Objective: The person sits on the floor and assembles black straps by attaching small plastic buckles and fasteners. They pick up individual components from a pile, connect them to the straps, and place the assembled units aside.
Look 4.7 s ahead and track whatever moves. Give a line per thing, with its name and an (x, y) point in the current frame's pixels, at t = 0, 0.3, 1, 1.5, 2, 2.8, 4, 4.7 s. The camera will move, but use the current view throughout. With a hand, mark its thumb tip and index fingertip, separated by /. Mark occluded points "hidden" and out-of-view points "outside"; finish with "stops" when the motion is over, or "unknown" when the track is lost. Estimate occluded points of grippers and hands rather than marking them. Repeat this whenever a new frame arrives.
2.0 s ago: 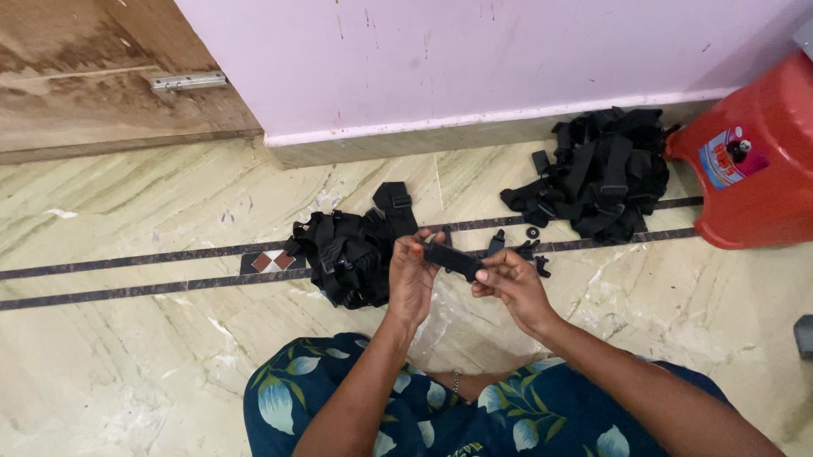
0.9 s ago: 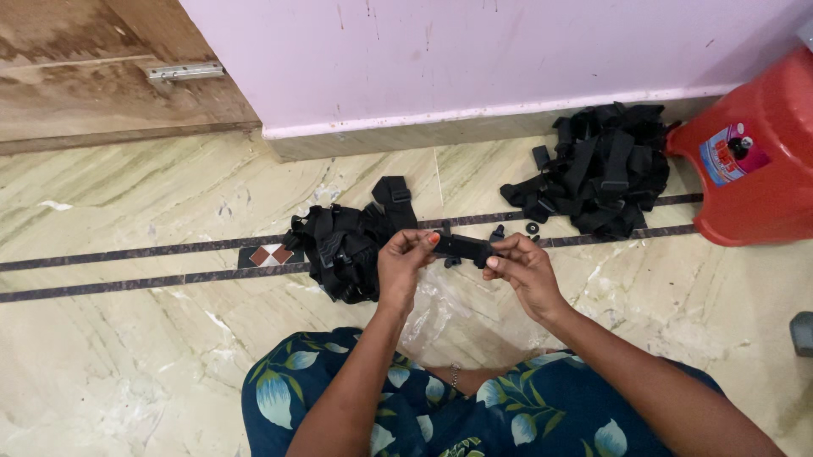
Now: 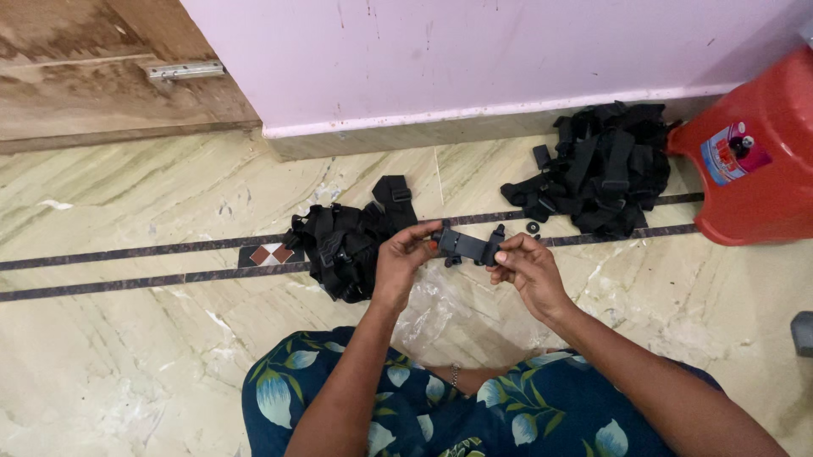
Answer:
black plastic phone clamp: (466, 246) (464, 247) (465, 247) (466, 248) (466, 247) (463, 248) (460, 251) (448, 256)
left hand: (435, 244)/(438, 225) (432, 232)/(429, 241) (430, 233)/(430, 228) (429, 233)/(433, 227) (423, 237)/(423, 221) (429, 248)/(421, 220) (427, 236)/(430, 234) (419, 237)/(426, 236)
right hand: (501, 253)/(501, 251) (500, 254)/(500, 251) (502, 252)/(502, 252) (502, 254)/(502, 253) (500, 254)/(501, 252) (496, 257)/(498, 253) (480, 270)/(476, 256) (476, 269)/(464, 269)

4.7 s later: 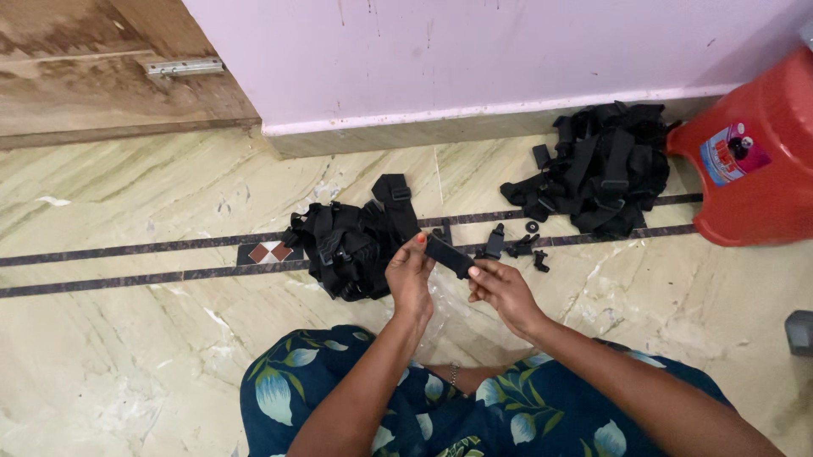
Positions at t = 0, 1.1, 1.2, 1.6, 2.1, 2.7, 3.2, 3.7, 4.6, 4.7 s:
black plastic phone clamp: (448, 256) (429, 246) (423, 239) (439, 241) (431, 246) hidden hidden hidden hidden hidden
black plastic phone clamp: (445, 232) hidden hidden hidden (446, 241) (455, 235) (456, 235) (445, 241) (453, 248) (461, 242)
left hand: (419, 237)/(426, 237) (406, 218)/(428, 214) (391, 218)/(400, 215) (425, 237)/(427, 236) (422, 246)/(428, 247) (425, 235)/(430, 231) (444, 237)/(432, 234) (422, 228)/(437, 228) (455, 246)/(449, 228) (454, 244)/(450, 230)
right hand: (476, 270)/(465, 269) (448, 272)/(447, 276) (446, 254)/(446, 266) (448, 265)/(442, 275) (458, 270)/(448, 246) (486, 236)/(471, 225) (472, 233)/(465, 223) (461, 234)/(451, 235) (462, 227)/(454, 227) (475, 218)/(464, 221)

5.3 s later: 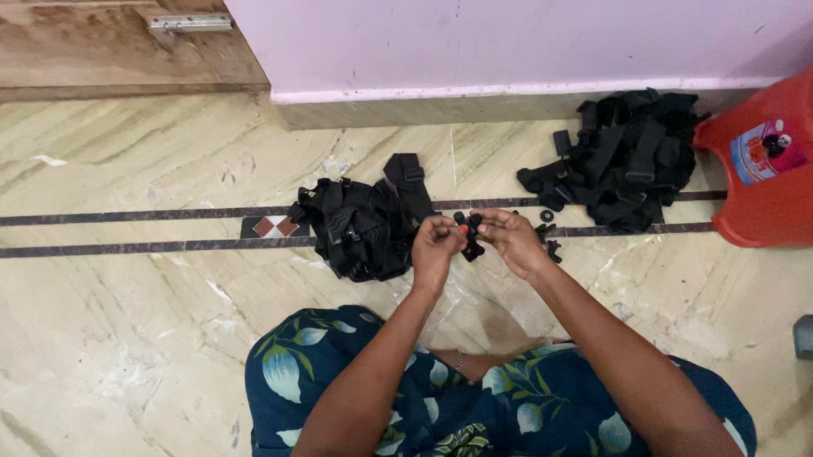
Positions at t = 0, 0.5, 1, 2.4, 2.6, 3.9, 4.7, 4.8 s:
black plastic phone clamp: (471, 236) (472, 243) (456, 229) (450, 223) (461, 221) (458, 224) stops
left hand: (457, 232)/(454, 224) (456, 219)/(464, 210) (434, 216)/(436, 211) (399, 211)/(416, 204) (433, 210)/(436, 196) (428, 217)/(433, 201) (430, 209)/(431, 204) (426, 206)/(429, 206)

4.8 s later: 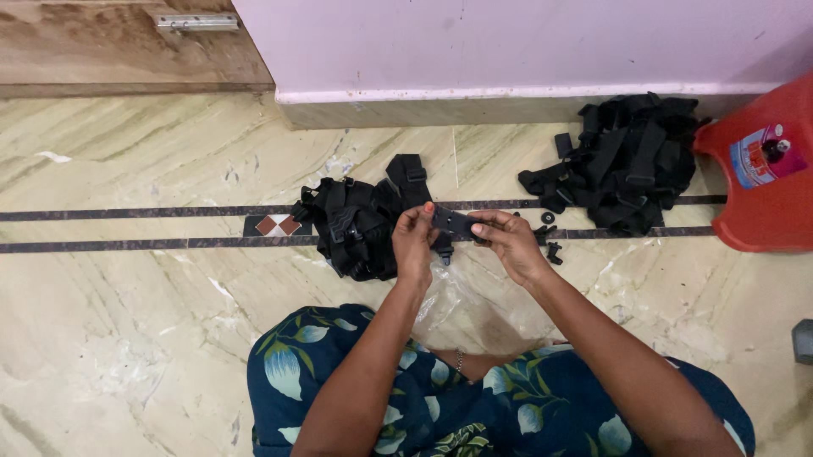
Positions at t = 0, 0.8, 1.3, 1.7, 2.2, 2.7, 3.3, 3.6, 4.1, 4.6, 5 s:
left hand: (427, 206)/(430, 206) (418, 210)/(423, 206) (426, 203)/(421, 222) (430, 206)/(425, 221) (424, 209)/(426, 207) (431, 210)/(426, 209) (431, 217)/(424, 207) (431, 208)/(423, 206) (433, 210)/(434, 206) (425, 208)/(430, 195) (431, 209)/(418, 201)
right hand: (478, 226)/(472, 217) (476, 227)/(471, 218) (472, 230)/(467, 221) (478, 227)/(472, 219) (480, 226)/(474, 220) (479, 228)/(473, 219) (476, 230)/(472, 218) (478, 228)/(472, 221) (479, 224)/(470, 221) (482, 217)/(465, 222) (466, 243)/(464, 219)

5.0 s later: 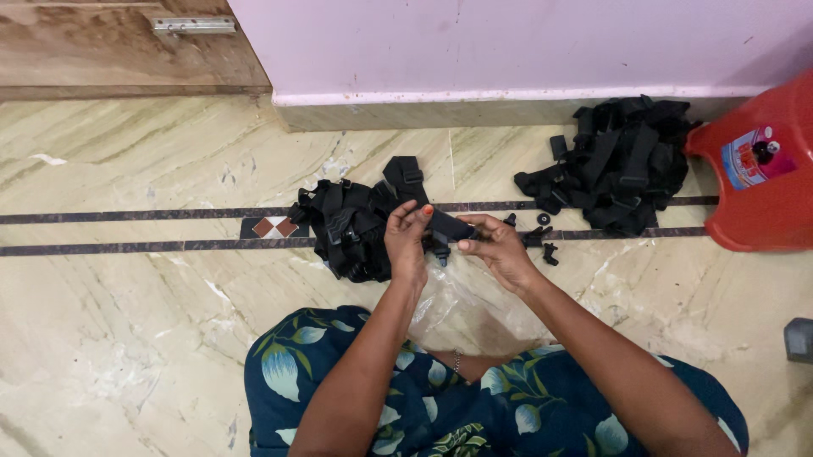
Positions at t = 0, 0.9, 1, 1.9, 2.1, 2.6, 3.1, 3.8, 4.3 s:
black plastic phone clamp: (450, 226) (439, 236) (439, 238) (454, 242) (457, 242) (447, 226) (472, 208) stops
left hand: (428, 212)/(415, 204) (414, 210)/(417, 204) (411, 213)/(411, 205) (430, 219)/(442, 217) (430, 219)/(442, 218) (402, 218)/(405, 213) (430, 232)/(424, 226) (449, 237)/(451, 230) (449, 238)/(451, 233)
right hand: (463, 246)/(460, 222) (444, 252)/(442, 247) (442, 254)/(441, 250) (461, 243)/(450, 252) (461, 242)/(450, 250) (443, 243)/(443, 235) (494, 220)/(491, 208) (540, 268)/(541, 241) (555, 232)/(548, 209)

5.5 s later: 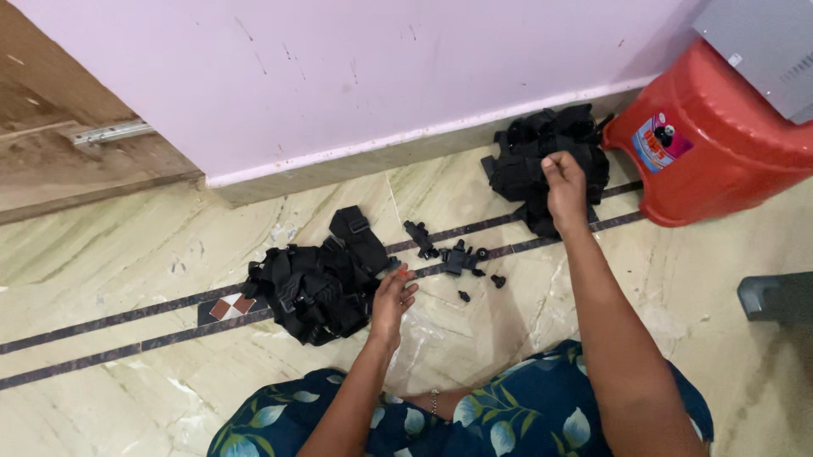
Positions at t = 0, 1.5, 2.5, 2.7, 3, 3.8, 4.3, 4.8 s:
black strap with attached phone mount: (521, 176) (403, 268) (434, 261) (438, 283) (441, 311) (444, 322) (445, 326) (441, 329)
left hand: (401, 274)/(406, 265) (372, 263)/(391, 245) (379, 312)/(354, 308) (406, 287)/(364, 233) (412, 287)/(421, 292) (412, 278)/(421, 272) (416, 291)/(431, 290) (417, 290)/(426, 297)
right hand: (545, 158)/(544, 165) (414, 272)/(412, 257) (473, 282)/(471, 267) (479, 309)/(472, 289) (464, 332)/(494, 315) (475, 291)/(475, 298) (473, 297)/(487, 314) (474, 310)/(489, 321)

